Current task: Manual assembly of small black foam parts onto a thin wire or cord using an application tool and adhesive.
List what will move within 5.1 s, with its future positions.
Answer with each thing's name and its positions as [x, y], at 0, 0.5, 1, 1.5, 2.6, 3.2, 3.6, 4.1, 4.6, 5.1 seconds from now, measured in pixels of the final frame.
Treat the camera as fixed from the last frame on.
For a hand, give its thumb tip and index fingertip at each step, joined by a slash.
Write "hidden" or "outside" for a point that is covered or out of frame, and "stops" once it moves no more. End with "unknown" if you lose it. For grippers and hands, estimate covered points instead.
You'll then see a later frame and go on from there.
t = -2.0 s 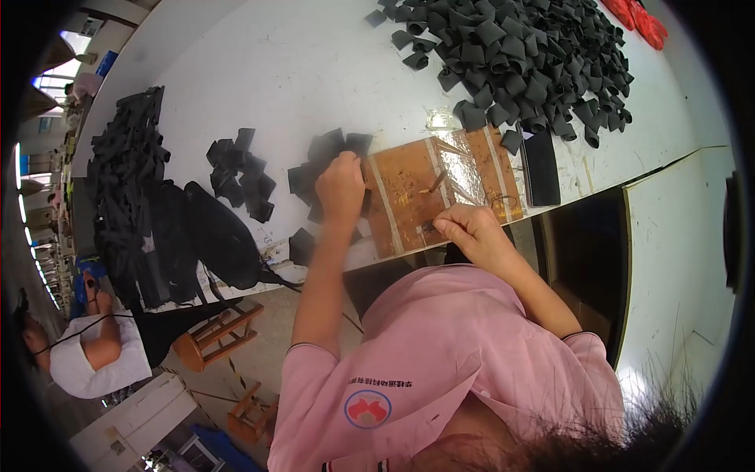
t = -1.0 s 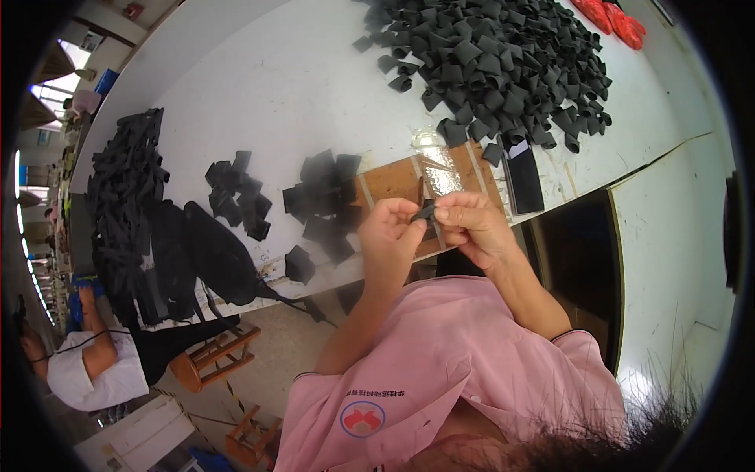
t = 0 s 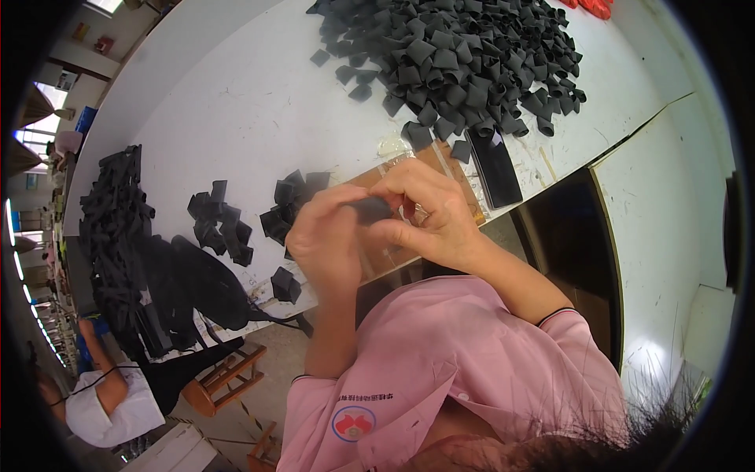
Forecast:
small black fabric sleeve: [316, 183] [316, 183] [326, 179] [341, 192] [367, 225] [376, 204] [350, 207] [367, 210] [409, 139] hidden
left hand: [356, 212]/[351, 189] [341, 218]/[341, 205] [332, 171]/[315, 174] [326, 190]/[328, 188] [343, 220]/[346, 210] [362, 210]/[356, 191] [332, 217]/[336, 208] [360, 213]/[352, 202] [319, 200]/[317, 195] [284, 181]/[277, 189]
right hand: [377, 229]/[379, 192] [382, 208]/[385, 204] [424, 182]/[413, 197] [394, 231]/[397, 227] [376, 185]/[389, 207] [378, 236]/[385, 189] [388, 210]/[387, 194] [391, 209]/[388, 194] [421, 147]/[420, 152] [404, 212]/[402, 225]

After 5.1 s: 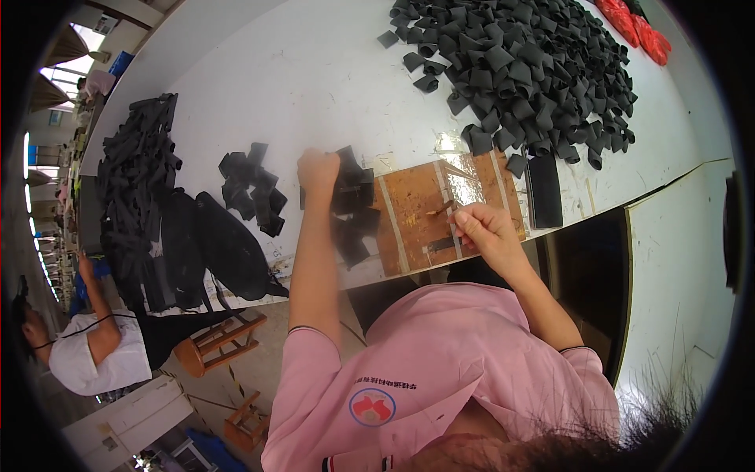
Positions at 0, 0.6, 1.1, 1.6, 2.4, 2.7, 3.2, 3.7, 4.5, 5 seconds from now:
small black fabric sleeve: hidden [322, 163] [431, 224] [444, 228] [443, 208] [447, 212] [437, 207] [437, 208] [425, 209] hidden
left hand: [329, 156]/[320, 162] [319, 158]/[319, 159] [422, 229]/[419, 221] [430, 232]/[426, 217] [416, 193]/[408, 176] [433, 204]/[429, 185] [424, 201]/[418, 187] [423, 209]/[414, 179] [402, 211]/[399, 205] [347, 140]/[335, 150]
right hand: [459, 214]/[452, 226] [438, 247]/[438, 249] [444, 233]/[445, 223] [459, 226]/[457, 221] [448, 185]/[456, 204] [448, 187]/[454, 206] [443, 182]/[442, 204] [437, 183]/[435, 204] [452, 215]/[454, 203] [481, 175]/[463, 192]

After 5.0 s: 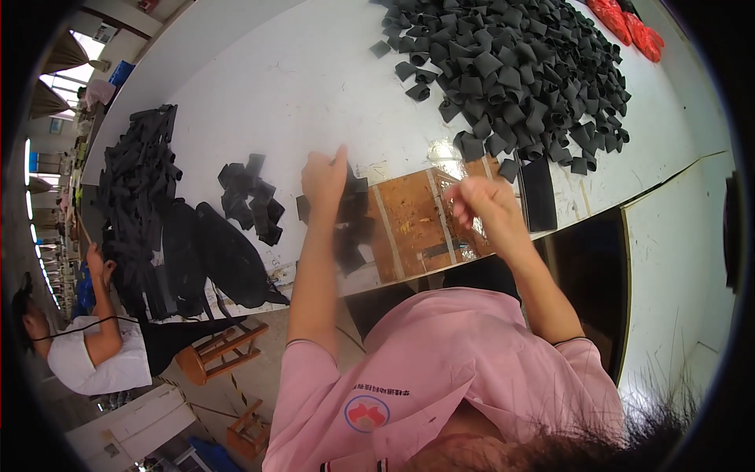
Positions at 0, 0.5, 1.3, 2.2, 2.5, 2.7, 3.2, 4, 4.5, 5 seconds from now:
small black fabric sleeve: hidden [379, 209] [432, 237] [418, 222] [431, 213] [438, 207] [409, 203] [413, 212] [423, 211] [443, 207]
left hand: [340, 151]/[329, 161] [366, 209]/[371, 188] [422, 248]/[419, 247] [394, 222]/[402, 205] [412, 211]/[404, 179] [425, 209]/[423, 194] [395, 215]/[395, 197] [397, 218]/[396, 203] [411, 214]/[411, 204] [434, 211]/[429, 206]
right hand: [467, 180]/[451, 198] [423, 238]/[422, 247] [446, 240]/[447, 227] [438, 182]/[436, 208] [433, 196]/[435, 213] [440, 224]/[452, 190] [433, 213]/[438, 200] [429, 219]/[424, 205] [436, 213]/[431, 201] [442, 208]/[439, 202]

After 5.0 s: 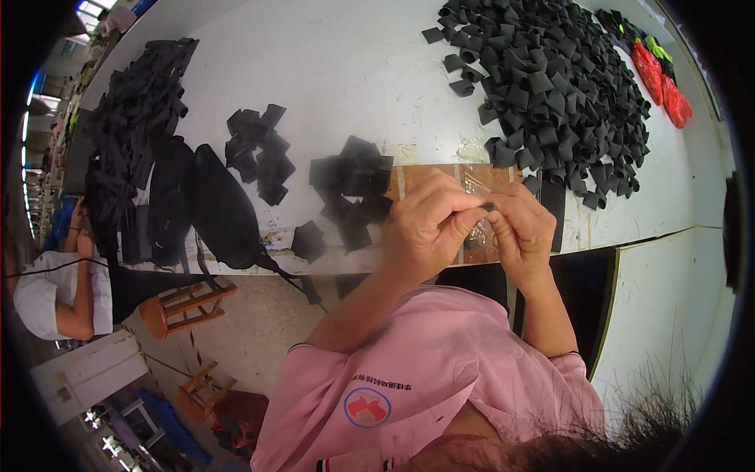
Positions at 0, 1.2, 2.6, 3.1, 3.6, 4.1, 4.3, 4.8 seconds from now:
small black fabric sleeve: hidden [397, 190] [460, 236] [474, 211] [457, 198] [487, 191] [470, 200] [456, 205]
left hand: [480, 208]/[477, 202] [377, 177]/[377, 171] [438, 232]/[437, 222] [446, 202]/[447, 175] [417, 188]/[424, 177] [453, 176]/[455, 166] [431, 185]/[436, 177] [422, 199]/[429, 196]
right hand: [486, 207]/[483, 201] [430, 242]/[428, 238] [480, 225]/[472, 238] [488, 192]/[477, 213] [479, 223]/[494, 197] [506, 223]/[512, 192] [491, 222]/[496, 194] [477, 210]/[482, 203]

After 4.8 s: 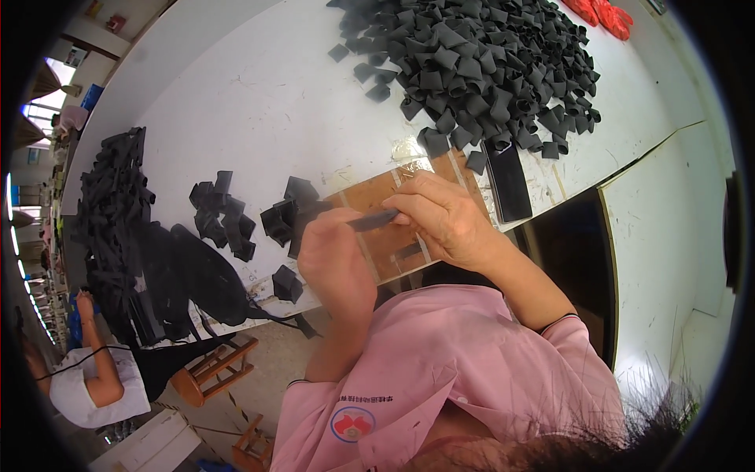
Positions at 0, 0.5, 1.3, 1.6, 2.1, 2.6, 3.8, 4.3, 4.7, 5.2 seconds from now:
small black fabric sleeve: [373, 219] [404, 213] hidden hidden hidden hidden hidden hidden hidden hidden
small black fabric sleeve: hidden hidden hidden [377, 234] [386, 247] [391, 247] [398, 240] [410, 239] [401, 233] [396, 210]
flat black fabric square: [301, 191] [301, 191] [304, 174] stops
left hand: [338, 226]/[346, 220] [398, 222]/[392, 215] [311, 191]/[311, 189] [356, 258]/[362, 255] [365, 249]/[369, 252] [379, 256]/[380, 254] [388, 246]/[386, 245] [398, 259]/[391, 243] [371, 235]/[377, 218] [382, 212]/[352, 176]
right hand: [399, 216]/[398, 208] [411, 215]/[404, 205] [407, 243]/[401, 254] [378, 250]/[378, 258] [405, 261]/[395, 243] [388, 269]/[394, 243] [404, 255]/[406, 245] [418, 232]/[415, 228] [414, 215]/[417, 238] [408, 200]/[407, 193]

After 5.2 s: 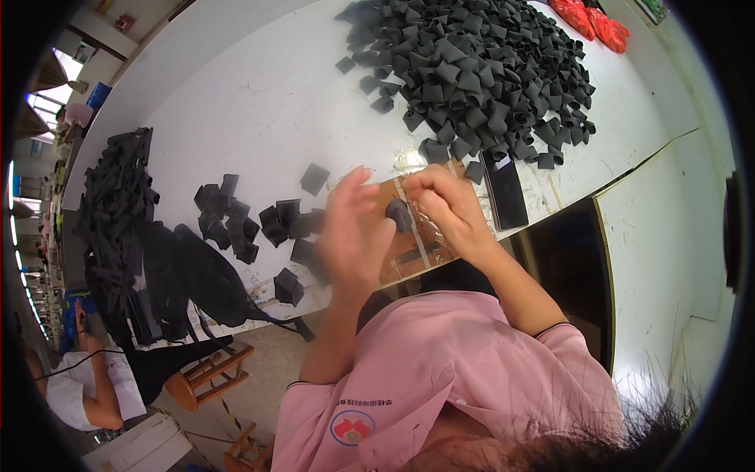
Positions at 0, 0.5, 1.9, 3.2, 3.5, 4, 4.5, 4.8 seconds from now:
small black fabric sleeve: [399, 215] [379, 220] [510, 166] stops
small black fabric sleeve: hidden hidden [396, 231] [406, 242] [389, 217] [400, 218] [383, 215] [377, 218]
left hand: [387, 213]/[360, 178] [355, 225]/[359, 217] [373, 243]/[373, 235] [389, 239]/[385, 230] [360, 212]/[369, 195] [387, 224]/[382, 203] [349, 224]/[354, 217] [348, 224]/[353, 216]
right hand: [411, 202]/[410, 197] [410, 224]/[412, 212] [411, 240]/[413, 234] [420, 230]/[416, 237] [397, 187]/[407, 212] [402, 236]/[405, 201] [405, 229]/[404, 212] [403, 221]/[403, 198]

